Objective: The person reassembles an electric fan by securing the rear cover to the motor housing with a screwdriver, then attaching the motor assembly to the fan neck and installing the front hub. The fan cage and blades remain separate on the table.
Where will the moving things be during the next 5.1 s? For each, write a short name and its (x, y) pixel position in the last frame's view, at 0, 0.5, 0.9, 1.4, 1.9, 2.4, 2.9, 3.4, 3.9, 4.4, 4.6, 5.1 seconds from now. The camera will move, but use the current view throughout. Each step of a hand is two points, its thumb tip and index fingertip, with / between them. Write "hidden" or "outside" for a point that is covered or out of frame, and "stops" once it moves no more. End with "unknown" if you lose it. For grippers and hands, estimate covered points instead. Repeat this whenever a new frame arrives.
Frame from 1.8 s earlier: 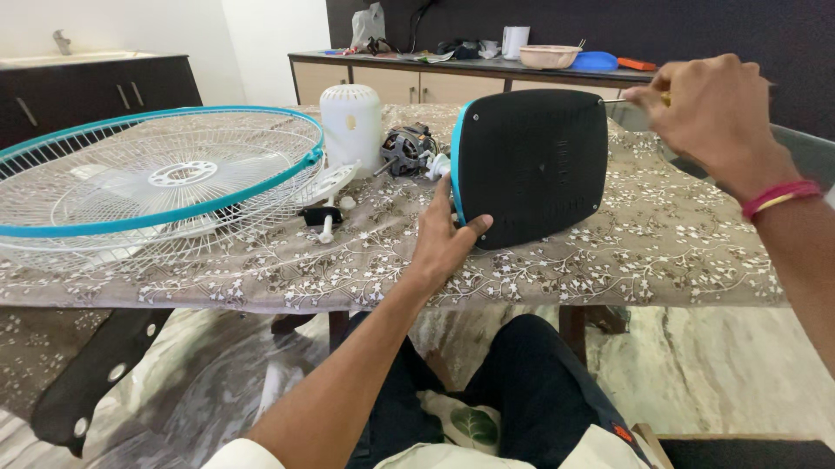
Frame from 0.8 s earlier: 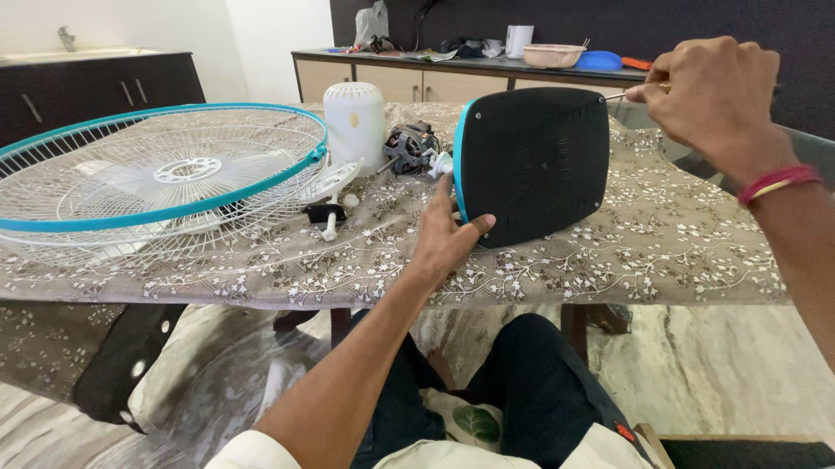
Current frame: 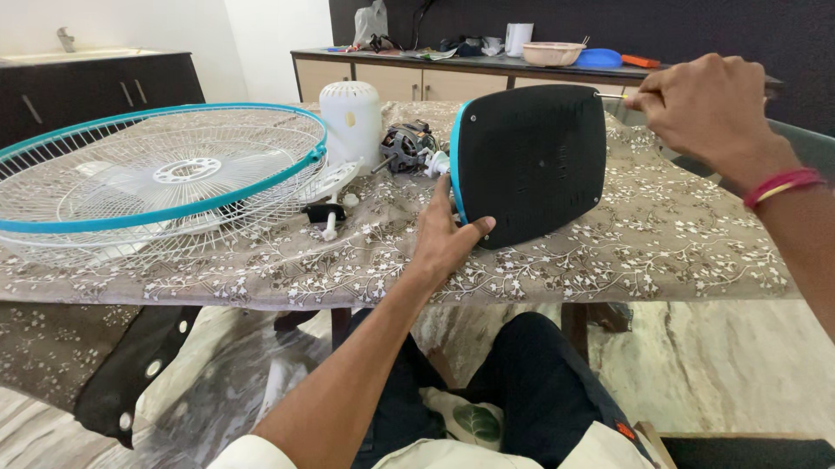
turquoise fan stand with black bottom: (527, 164) (526, 166) (527, 161) (524, 166) (534, 163) (622, 157) stops
yellow screwdriver: (650, 99) (637, 99) (656, 87) (633, 96) (621, 133) (694, 128) (602, 198) (517, 262) stops
left hand: (490, 224)/(457, 171) (490, 226)/(463, 172) (490, 224)/(456, 168) (491, 229)/(456, 169) (515, 228)/(479, 174) (634, 272)/(643, 197) (491, 210)/(506, 196) (388, 217)/(389, 214) (325, 218)/(321, 221) (326, 203)/(330, 190) (326, 215)/(317, 218) (330, 221)/(317, 216)
right hand: (644, 101)/(659, 100) (620, 87)/(619, 118) (642, 95)/(648, 80) (620, 91)/(649, 108) (583, 147)/(602, 139) (621, 169)/(668, 141) (579, 177)/(572, 177) (531, 165)/(537, 175) (535, 184)/(537, 189) (501, 198)/(503, 200) stops

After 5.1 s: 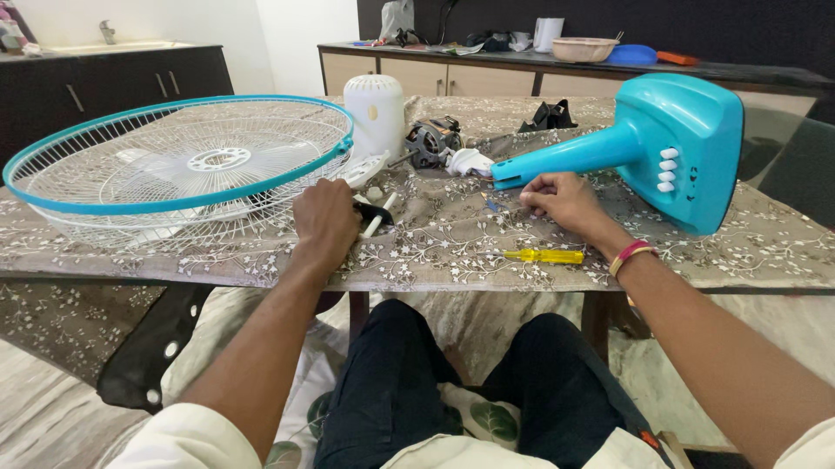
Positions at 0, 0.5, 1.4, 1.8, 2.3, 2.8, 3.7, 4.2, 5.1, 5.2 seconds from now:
small metal screw: hidden hidden (473, 182) (468, 180) (463, 187) (463, 189) (463, 189) (466, 194) (458, 191) (458, 191)
left hand: (351, 214)/(339, 209) (345, 178)/(354, 174) (470, 186)/(464, 193) (468, 185)/(462, 191) (458, 188)/(456, 193) (458, 189)/(452, 194) (458, 190)/(452, 193) (457, 191)/(454, 199) (444, 180)/(448, 206) (442, 180)/(449, 213)
right hand: (523, 197)/(525, 199) (523, 195)/(525, 194) (492, 193)/(498, 181) (504, 156)/(487, 176) (489, 177)/(472, 184) (495, 175)/(482, 184) (481, 198)/(474, 183) (480, 198)/(471, 192) (474, 190)/(469, 183) (474, 189)/(470, 183)

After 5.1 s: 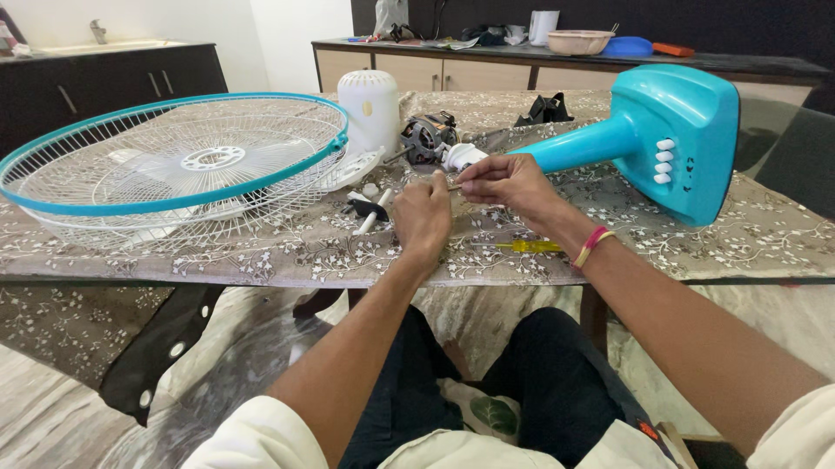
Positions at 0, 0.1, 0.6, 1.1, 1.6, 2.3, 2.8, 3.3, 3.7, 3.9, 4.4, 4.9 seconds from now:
turquoise fan stand with black bottom: (643, 138) (643, 138) (643, 138) (643, 138) (643, 138) (638, 135) (620, 129) (623, 131) (643, 130) (651, 128) (661, 141) (661, 143)
fan motor with white neck joint: (429, 138) (429, 138) (429, 138) (429, 138) (429, 138) (425, 128) (409, 131) (413, 133) (421, 145) (425, 150) (430, 161) (447, 158)
left hand: (439, 175)/(444, 201) (438, 175)/(445, 208) (436, 186)/(437, 178) (452, 178)/(447, 177) (438, 176)/(446, 167) (445, 168)/(457, 140) (454, 173)/(449, 124) (453, 153)/(436, 132) (459, 154)/(443, 152) (459, 154)/(451, 156) (475, 174)/(459, 158) (503, 155)/(502, 154)
right hand: (469, 184)/(465, 178) (470, 184)/(466, 178) (461, 193)/(462, 178) (483, 193)/(481, 188) (520, 179)/(521, 183) (556, 137)/(553, 150) (558, 123)/(549, 140) (564, 122)/(556, 136) (583, 118)/(574, 126) (592, 116)/(582, 125) (598, 124)/(593, 145) (608, 134)/(593, 168)

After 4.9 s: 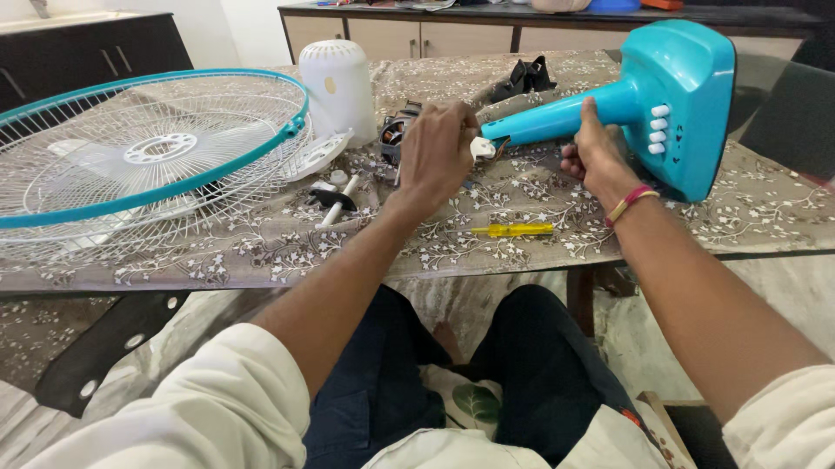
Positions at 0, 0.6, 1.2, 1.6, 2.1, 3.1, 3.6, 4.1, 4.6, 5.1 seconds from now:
fan motor with white neck joint: (404, 137) (412, 138) (412, 138) (412, 138) (412, 138) (414, 135) (415, 134) (422, 145) (419, 155) (436, 156)
round white slotted motor cover: (316, 155) (316, 155) (316, 155) (316, 155) (345, 150) (382, 129) (356, 129) (373, 92) (438, 97) (432, 124)
left hand: (472, 130)/(470, 129) (405, 169)/(409, 159) (433, 162)/(431, 154) (503, 183)/(487, 174) (326, 175)/(330, 162) (353, 84)/(370, 74) (332, 116)/(334, 100) (337, 84)/(330, 66) (416, 60)/(427, 49) (406, 107)/(392, 96)
right hand: (589, 100)/(574, 140) (537, 131)/(538, 152) (467, 177)/(469, 169) (526, 176)/(530, 165) (471, 171)/(468, 162) (451, 146)/(449, 126) (404, 172)/(387, 164) (439, 109)/(438, 103) (441, 127)/(439, 111) (430, 142)/(436, 128)

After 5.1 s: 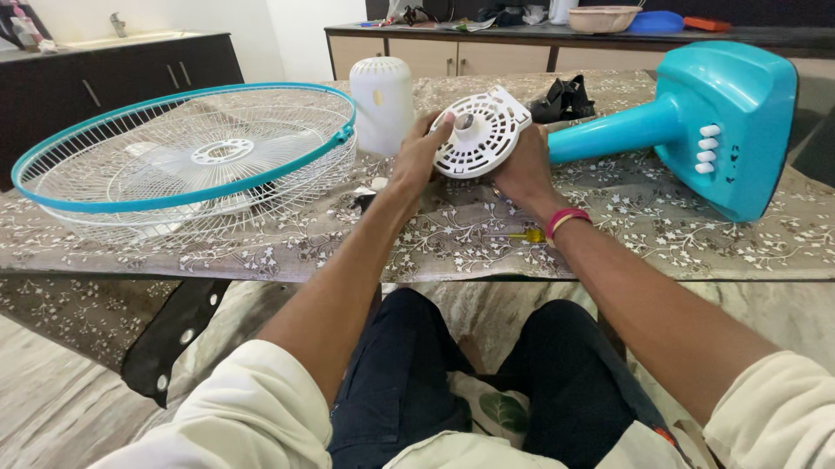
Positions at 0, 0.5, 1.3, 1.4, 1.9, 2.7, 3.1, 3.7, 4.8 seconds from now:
fan motor with white neck joint: (480, 163) (470, 162) (458, 161) (453, 161) (448, 159) (450, 163) (468, 156) (469, 161) (453, 163)
round white slotted motor cover: (478, 133) (475, 120) (465, 130) (458, 129) (463, 127) (465, 128) (471, 127) (475, 126) (464, 128)
left hand: (452, 117)/(437, 107) (480, 179)/(444, 120) (475, 158)/(415, 123) (475, 156)/(412, 121) (474, 156)/(408, 106) (475, 154)/(406, 101) (460, 187)/(438, 156) (454, 206)/(436, 175) (474, 154)/(409, 102)
right hand: (472, 151)/(478, 138) (484, 138)/(486, 123) (469, 145)/(459, 99) (459, 139)/(469, 106) (462, 138)/(459, 107) (465, 81)/(473, 58) (362, 201)/(354, 189) (362, 207)/(357, 207) (457, 129)/(447, 122)

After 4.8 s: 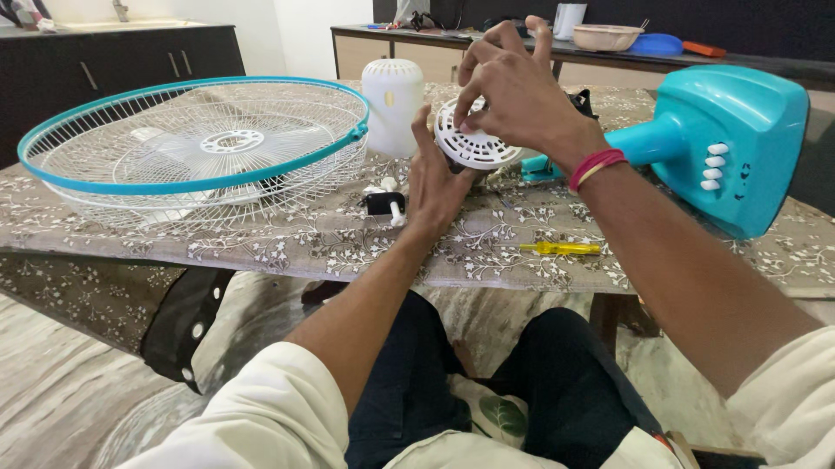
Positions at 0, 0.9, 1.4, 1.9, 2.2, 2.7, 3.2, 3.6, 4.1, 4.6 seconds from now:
left hand: (484, 159)/(424, 104) (493, 166)/(437, 102) (488, 166)/(447, 120) (486, 166)/(451, 118) (486, 166)/(447, 123) (488, 166)/(446, 121) (487, 167)/(448, 124) (488, 166)/(448, 120) (486, 166)/(446, 123) (481, 161)/(447, 115)
right hand: (469, 134)/(461, 126) (475, 129)/(466, 122) (474, 131)/(469, 123) (465, 134)/(463, 122) (468, 132)/(463, 124) (470, 128)/(461, 123) (472, 125)/(468, 122) (464, 124)/(465, 116) (470, 126)/(466, 123) (452, 126)/(473, 118)

